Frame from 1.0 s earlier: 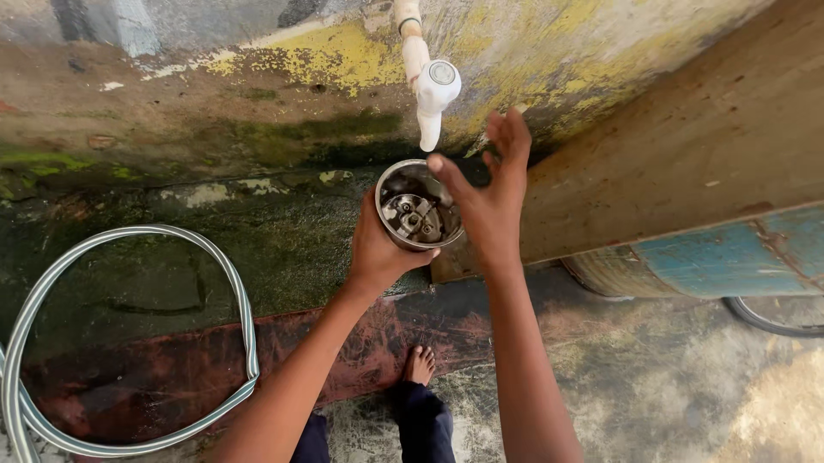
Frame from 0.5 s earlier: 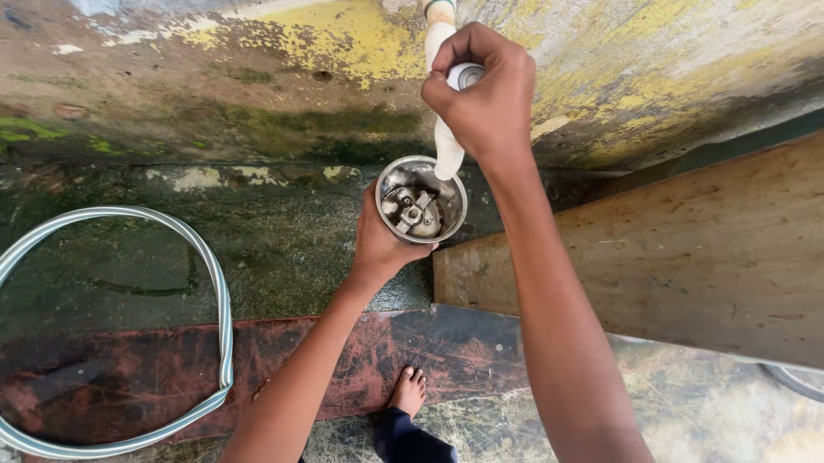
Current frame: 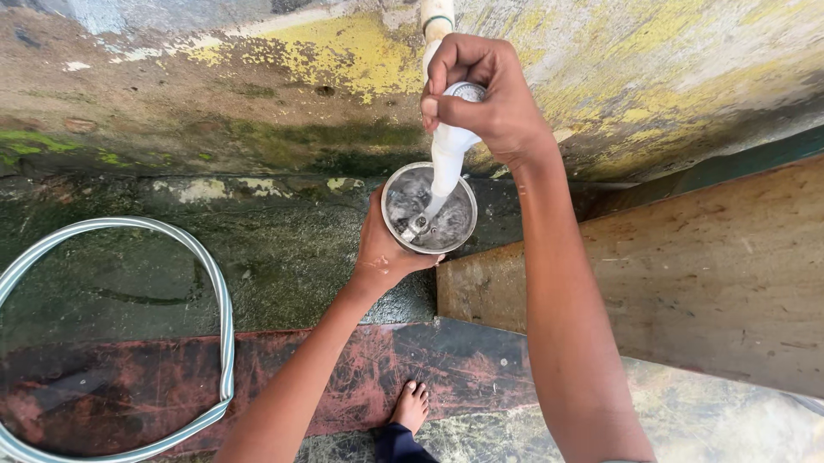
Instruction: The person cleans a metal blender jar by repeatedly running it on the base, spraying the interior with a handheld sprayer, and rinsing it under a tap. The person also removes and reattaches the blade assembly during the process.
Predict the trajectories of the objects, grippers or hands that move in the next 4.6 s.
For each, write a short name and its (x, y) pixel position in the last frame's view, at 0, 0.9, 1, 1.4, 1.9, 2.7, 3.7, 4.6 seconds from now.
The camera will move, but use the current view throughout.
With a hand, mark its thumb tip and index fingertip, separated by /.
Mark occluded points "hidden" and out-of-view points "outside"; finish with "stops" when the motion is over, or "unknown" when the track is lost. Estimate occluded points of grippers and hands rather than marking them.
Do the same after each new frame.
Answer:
steel blender jar: (429, 208) (428, 205) (431, 204) (437, 194) (435, 199) (418, 208) outside hidden
left hand: (442, 255)/(398, 184) (444, 253)/(395, 180) (444, 251)/(397, 178) (450, 244)/(403, 167) (445, 249)/(402, 167) (443, 254)/(388, 178) outside unknown
right hand: (425, 106)/(441, 97) (424, 112)/(443, 103) (430, 110)/(442, 101) (435, 133)/(441, 123) (432, 146)/(442, 134) (435, 101)/(451, 95) (388, 176)/(387, 100) unknown

